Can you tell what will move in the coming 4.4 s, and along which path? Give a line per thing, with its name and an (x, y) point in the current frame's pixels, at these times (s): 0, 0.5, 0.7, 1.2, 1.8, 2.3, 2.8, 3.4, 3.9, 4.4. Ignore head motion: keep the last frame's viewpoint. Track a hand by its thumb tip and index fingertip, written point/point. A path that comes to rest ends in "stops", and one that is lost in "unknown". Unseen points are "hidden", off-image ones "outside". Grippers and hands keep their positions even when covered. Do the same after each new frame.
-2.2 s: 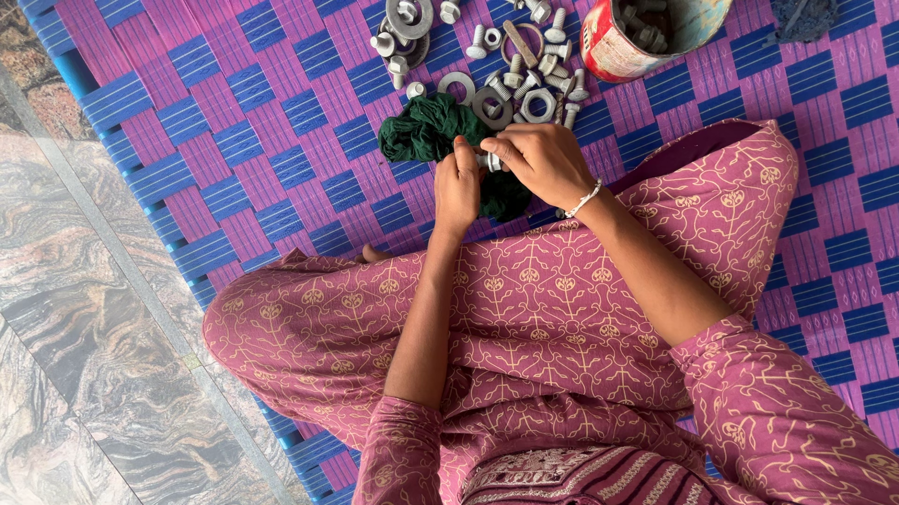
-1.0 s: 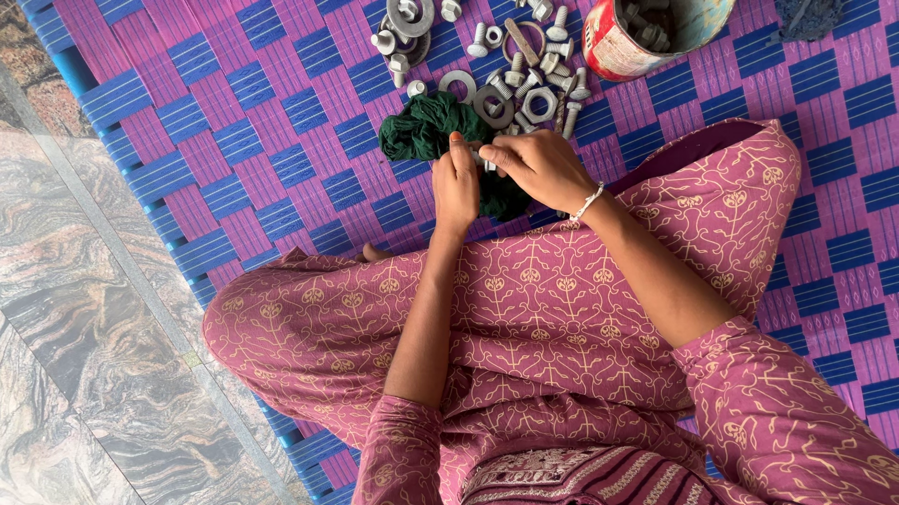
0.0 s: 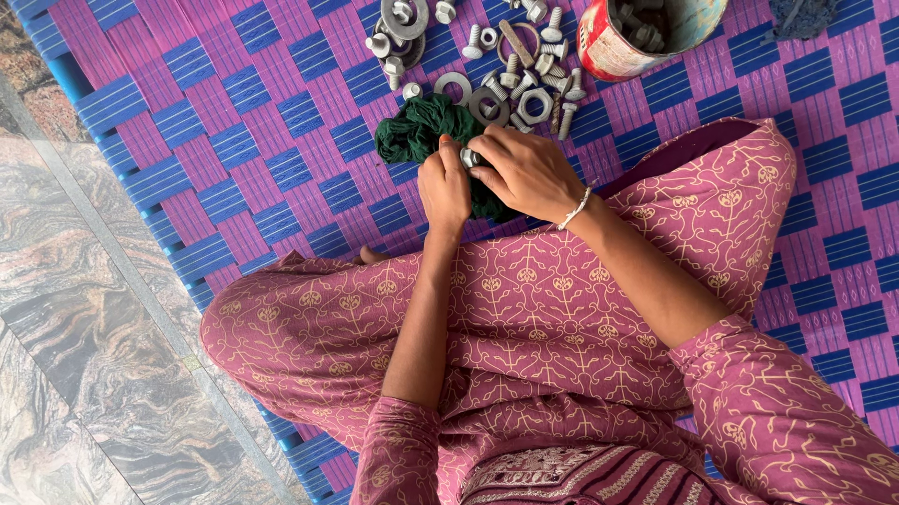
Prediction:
right hand: (474, 169)/(475, 144) (478, 150)/(492, 151) (473, 168)/(476, 151) (481, 164)/(478, 142) (482, 169)/(482, 145) (480, 166)/(480, 144) (478, 172)/(482, 144) (480, 167)/(480, 148) (482, 169)/(481, 144) (483, 154)/(493, 147)

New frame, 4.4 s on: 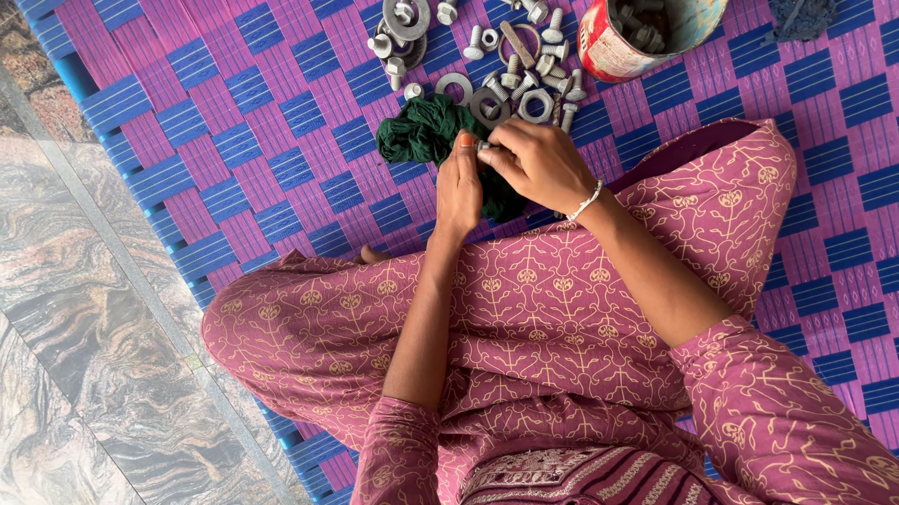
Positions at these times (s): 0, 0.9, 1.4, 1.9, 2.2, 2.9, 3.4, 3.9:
dark green cloth: (437, 140) (437, 140) (437, 140) (437, 140) (437, 140) (437, 140) (468, 151) (502, 172)
silver bolt with nut: (485, 147) (487, 146) (493, 153) (490, 151) (488, 147) (486, 150) (656, 18) hidden
left hand: (460, 137)/(475, 144) (460, 135)/(480, 131) (473, 136)/(484, 140) (467, 134)/(481, 148) (462, 134)/(479, 137) (481, 142)/(480, 147) (466, 138)/(428, 105) (489, 145)/(464, 149)
right hand: (485, 153)/(494, 146) (485, 161)/(491, 140) (490, 146)/(497, 152) (491, 145)/(502, 157) (488, 161)/(488, 135) (492, 149)/(500, 164) (656, 24)/(675, 38) (512, 104)/(525, 98)

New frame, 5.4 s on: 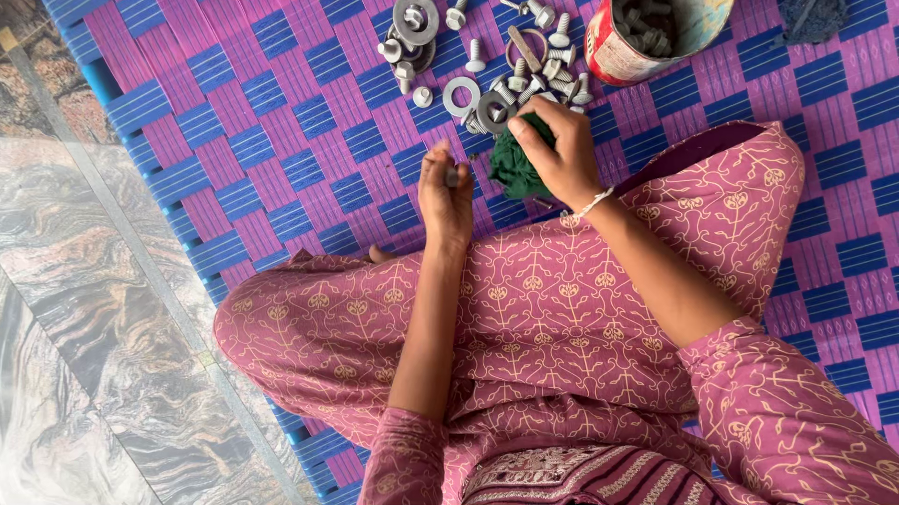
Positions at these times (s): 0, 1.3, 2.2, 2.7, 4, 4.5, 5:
dark green cloth: (520, 159) (517, 145) (512, 152) (502, 154) (473, 218) (490, 194) (490, 194)
small silver ring nut: (452, 177) (500, 145) (476, 138) (479, 151) (418, 135) (436, 140) (420, 157)
left hand: (440, 146)/(444, 146) (512, 159)/(495, 133) (470, 146)/(470, 130) (478, 152)/(476, 137) (411, 138)/(407, 127) (432, 134)/(434, 130) (405, 142)/(424, 146)
right hand: (504, 129)/(514, 131) (504, 111)/(511, 104) (500, 152)/(490, 132) (486, 151)/(494, 132) (464, 217)/(463, 195) (521, 158)/(526, 147) (524, 156)/(496, 148)

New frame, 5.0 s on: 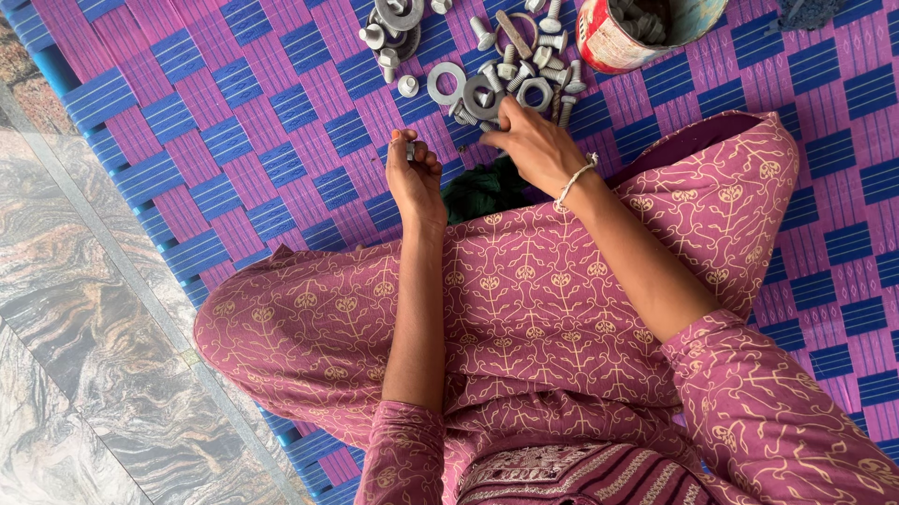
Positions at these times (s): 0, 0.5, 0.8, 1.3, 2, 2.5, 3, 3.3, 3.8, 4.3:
small silver ring nut: (410, 149) (417, 145) (421, 144) (432, 130) (429, 128) stops
silver hex nut: hidden (467, 106) (467, 106) (473, 120) (480, 139) (477, 175) (498, 94) (489, 107) (495, 98) (472, 119)
short silver bolt: hidden hidden hidden hidden hidden hidden (460, 132) (492, 172) (472, 153) (451, 134)
left hand: (394, 134)/(414, 138) (412, 138)/(419, 118) (402, 132)/(429, 140) (418, 129)/(430, 107) (429, 129)/(429, 117) (448, 129)/(438, 94) (450, 114)/(439, 109) (469, 143)/(464, 134) (478, 157)/(482, 144) (441, 120)/(439, 119)
right hand: (516, 147)/(487, 139) (489, 118)/(500, 92) (481, 188)/(478, 166) (464, 120)/(464, 99) (476, 146)/(473, 135) (479, 185)/(469, 156) (490, 110)/(483, 78) (484, 122)/(481, 99) (492, 111)/(490, 87) (477, 130)/(469, 105)

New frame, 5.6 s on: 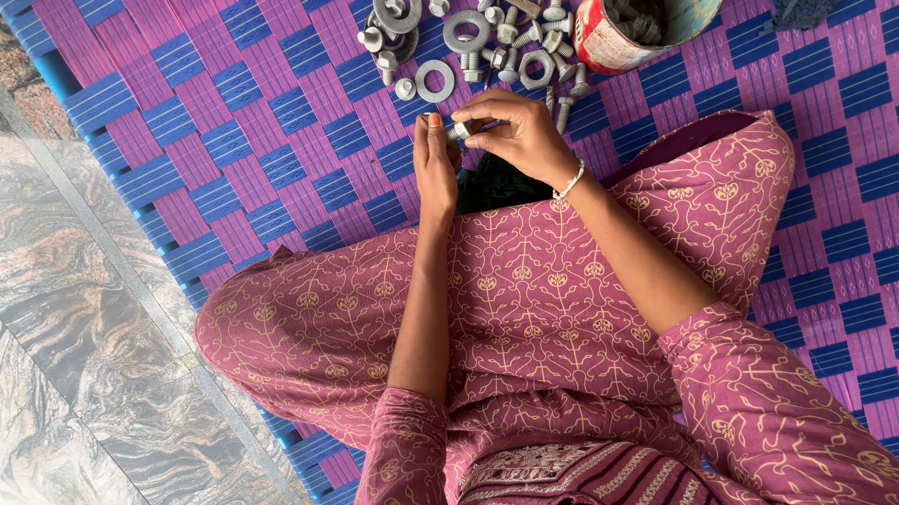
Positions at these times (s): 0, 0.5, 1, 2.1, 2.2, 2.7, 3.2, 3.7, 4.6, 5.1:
silver hex nut: (461, 130) (464, 132) (475, 134) (470, 136) (469, 135) (474, 135) (474, 135) (479, 140) (468, 142) (467, 142)
short silver bolt: (451, 133) (453, 134) (462, 136) (458, 137) (458, 137) (463, 138) (464, 138) (469, 141) (460, 144) (459, 143)
left hand: (431, 116)/(445, 131) (433, 118)/(443, 133) (442, 118)/(452, 134) (444, 116)/(449, 134) (442, 117)/(445, 133) (447, 117)/(455, 135) (446, 118)/(456, 135) (449, 117)/(460, 136) (444, 118)/(456, 133) (440, 121)/(453, 137)
right hand: (469, 139)/(457, 115) (469, 140)/(462, 118) (474, 122)/(486, 144) (474, 144)/(461, 119) (471, 147)/(461, 122) (481, 109)/(492, 150) (477, 129)/(488, 131) (482, 134)/(495, 143) (473, 154)/(485, 138) (467, 157)/(476, 137)

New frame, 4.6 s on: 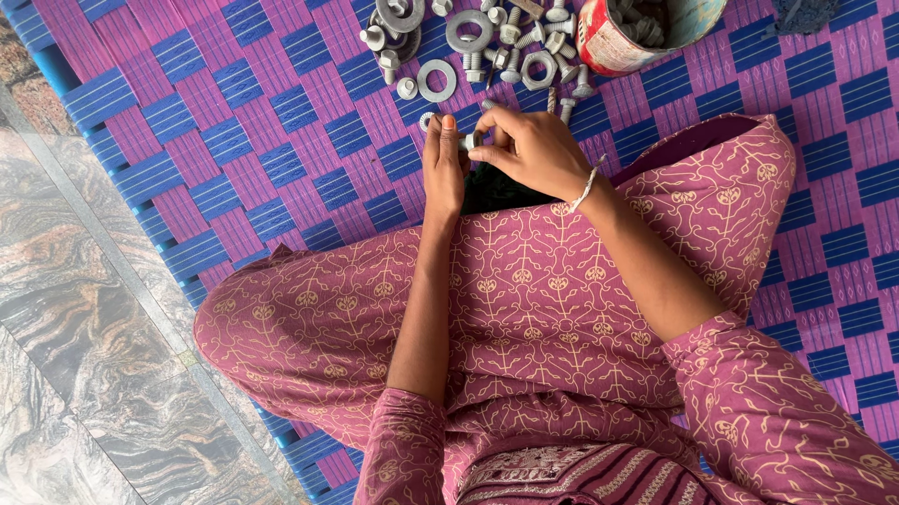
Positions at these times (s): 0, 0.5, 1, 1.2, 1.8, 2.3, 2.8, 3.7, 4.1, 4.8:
dark green cloth: (497, 189) (497, 189) (473, 194) (487, 165) (505, 187) (487, 168) (499, 185) (523, 154) (514, 169) (493, 161)
small silver ring nut: (427, 122) (427, 122) (427, 122) (427, 122) (427, 122) (427, 122) (430, 123) (436, 124) (481, 129) hidden
silver hex nut: (471, 142) (470, 141) (434, 128) (430, 138) (446, 141) (460, 144) (462, 141) (592, 71) (666, 31) (666, 31)
short silver bolt: (462, 143) (462, 143) (431, 130) (430, 141) (443, 143) (454, 145) (456, 142) (588, 73) (664, 33) (664, 33)
left hand: (447, 117)/(459, 132) (443, 120)/(455, 136) (403, 115)/(426, 134) (397, 119)/(425, 137) (484, 132)/(471, 139) (430, 119)/(450, 132) (435, 120)/(450, 131) (445, 132)/(428, 108) (449, 126)/(435, 107) (476, 135)/(476, 119)
right hand: (476, 154)/(488, 138) (470, 157)/(479, 136) (492, 203)/(477, 168) (483, 153)/(491, 136) (494, 118)/(479, 125) (462, 159)/(460, 129) (463, 137)/(473, 155) (621, 14)/outside (509, 145)/(507, 106) (478, 130)/(481, 105)

